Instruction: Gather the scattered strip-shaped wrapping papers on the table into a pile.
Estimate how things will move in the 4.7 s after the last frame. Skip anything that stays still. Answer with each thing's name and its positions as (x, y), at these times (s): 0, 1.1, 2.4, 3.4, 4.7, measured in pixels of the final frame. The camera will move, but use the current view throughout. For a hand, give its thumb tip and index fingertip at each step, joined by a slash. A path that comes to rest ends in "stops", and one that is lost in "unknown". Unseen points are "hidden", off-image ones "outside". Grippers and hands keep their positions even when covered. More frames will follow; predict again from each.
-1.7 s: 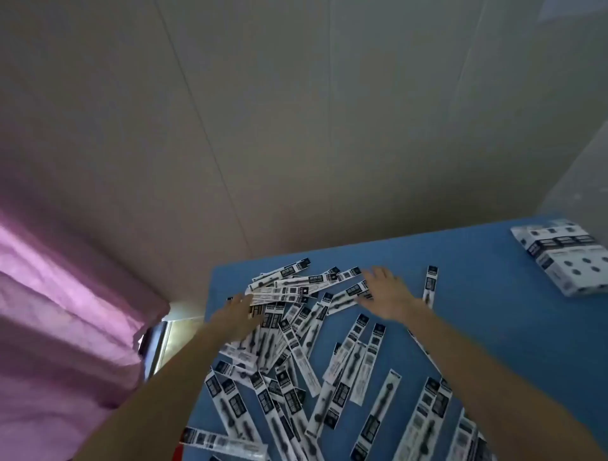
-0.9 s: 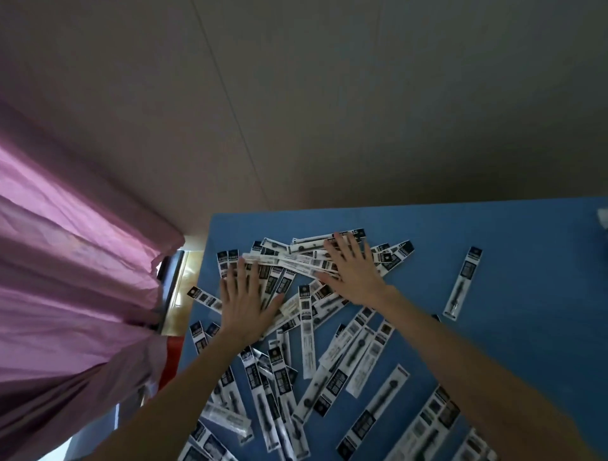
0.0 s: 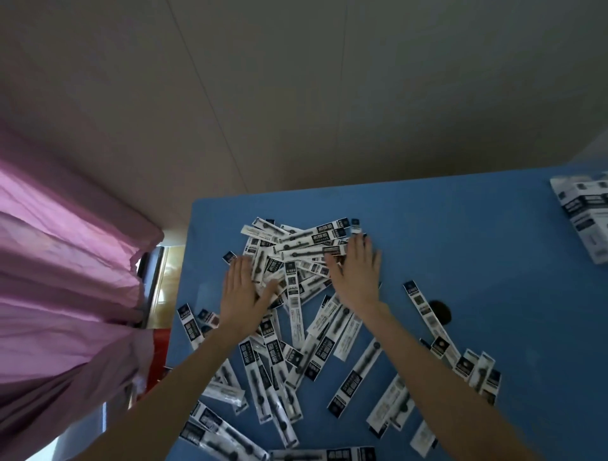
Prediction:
left hand: (273, 278)/(247, 255) (260, 308)/(246, 281) (306, 301)/(269, 249) (291, 310)/(262, 254) (285, 306)/(267, 247)
right hand: (328, 252)/(354, 234) (355, 310)/(391, 291) (326, 244)/(342, 221) (296, 274)/(290, 237) (308, 281)/(323, 237)

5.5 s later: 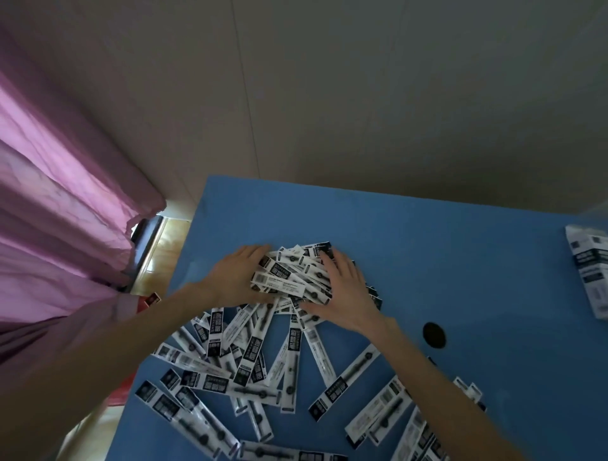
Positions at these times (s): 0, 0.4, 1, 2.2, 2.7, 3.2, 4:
black-and-white strip-shaped wrappers: (290, 295) (288, 295) (282, 292) (273, 318) (276, 319) (284, 316) (280, 315)
left hand: (279, 300)/(269, 244) (268, 294)/(246, 246) (256, 284)/(239, 235) (230, 370)/(213, 316) (213, 334)/(215, 309) (281, 383)/(272, 335) (284, 394)/(273, 334)
right hand: (300, 303)/(322, 250) (326, 279)/(358, 260) (344, 263)/(358, 245) (340, 362)/(368, 328) (364, 347)/(383, 327) (353, 364)/(389, 348) (300, 358)/(340, 321)

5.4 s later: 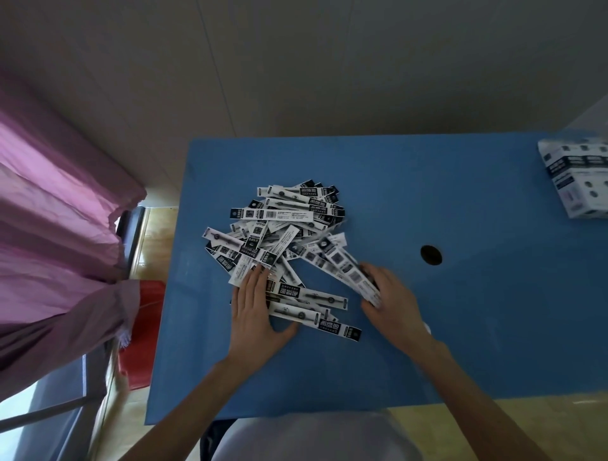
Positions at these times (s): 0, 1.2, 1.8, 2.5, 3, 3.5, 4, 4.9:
black-and-white strip-shaped wrappers: (285, 249) (292, 247) (295, 243) (292, 244) (290, 242) (289, 239) (285, 233) (283, 230)
left hand: (300, 318)/(266, 270) (303, 312)/(259, 267) (313, 303)/(269, 260) (242, 274)/(233, 244) (250, 289)/(234, 244) (291, 295)/(247, 238) (298, 295)/(281, 231) (299, 267)/(278, 192)
right hand: (365, 300)/(359, 266) (331, 251)/(354, 227) (324, 260)/(353, 231) (320, 297)/(333, 249) (320, 289)/(338, 239) (310, 298)/(329, 225) (310, 284)/(309, 212) (294, 240)/(292, 202)

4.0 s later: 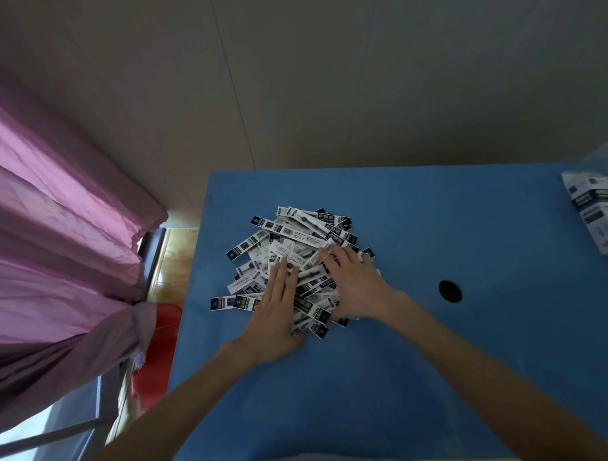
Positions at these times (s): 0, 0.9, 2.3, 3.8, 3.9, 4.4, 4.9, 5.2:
black-and-white strip-shaped wrappers: (299, 266) (297, 263) (284, 263) (287, 265) (288, 267) (295, 274) stops
left hand: (311, 331)/(295, 265) (312, 301)/(293, 224) (260, 296)/(223, 249) (243, 252)/(224, 240) (247, 253)/(232, 244) (263, 263)/(255, 246) (264, 264)/(265, 249) (263, 257)/(261, 245)
right hand: (323, 319)/(323, 245) (308, 274)/(307, 234) (321, 292)/(315, 238) (308, 300)/(317, 233) (301, 297)/(314, 234) (293, 310)/(311, 240) (295, 314)/(312, 241) (299, 315)/(311, 243)

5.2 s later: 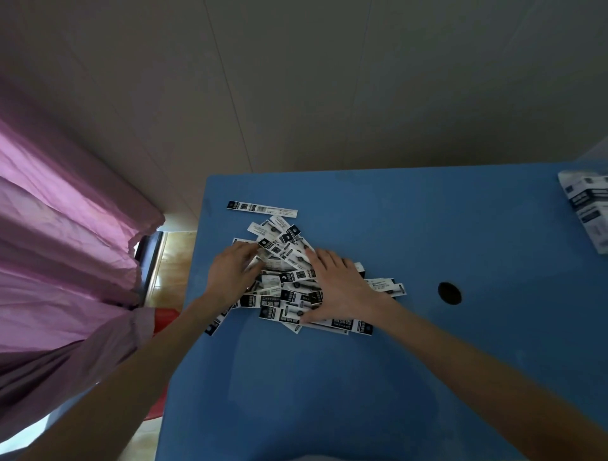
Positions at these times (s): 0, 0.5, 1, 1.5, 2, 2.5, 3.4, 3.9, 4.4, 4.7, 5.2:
black-and-white strip-shaped wrappers: (293, 278) (290, 278) (311, 280) (305, 274) (310, 275) (309, 273) (311, 277) (312, 282) (309, 281) (311, 286) (310, 279)
left hand: (262, 262)/(259, 249) (241, 237)/(237, 247) (328, 247)/(318, 241) (295, 219)/(284, 208) (305, 215)/(296, 202) (297, 234)/(286, 213) (237, 297)/(218, 271) (276, 276)/(256, 251) (277, 289)/(254, 264) (287, 343)/(254, 273) (286, 342)/(257, 282)
right hand: (298, 320)/(310, 247) (299, 320)/(312, 241) (338, 287)/(367, 225) (320, 287)/(338, 234) (335, 262)/(360, 226) (329, 251)/(355, 234) (344, 321)/(394, 290) (324, 313)/(383, 282) (316, 307)/(372, 285) (325, 347)/(377, 290) (314, 329)/(360, 282)

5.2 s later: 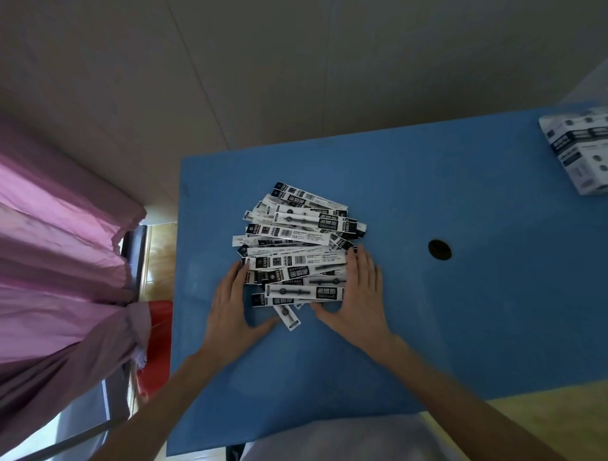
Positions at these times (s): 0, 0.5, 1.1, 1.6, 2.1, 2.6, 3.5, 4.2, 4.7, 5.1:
black-and-white strip-shaped wrappers: (300, 252) (301, 250) (299, 263) (299, 268) (303, 254) (301, 250) (298, 253) (302, 257) stops
left hand: (282, 316)/(246, 261) (299, 303)/(255, 249) (301, 303)/(258, 242) (299, 305)/(282, 227) (300, 281)/(291, 241) (295, 279)/(292, 226) (303, 296)/(279, 217) (264, 261)/(233, 242) (260, 250)/(226, 237) (262, 241)/(232, 228)
right hand: (309, 300)/(351, 249) (335, 257)/(361, 217) (286, 249)/(288, 212) (306, 312)/(301, 231) (317, 280)/(312, 235) (312, 278)/(309, 224) (311, 296)/(303, 216) (333, 255)/(366, 233) (349, 226)/(381, 214) (339, 227)/(369, 210)

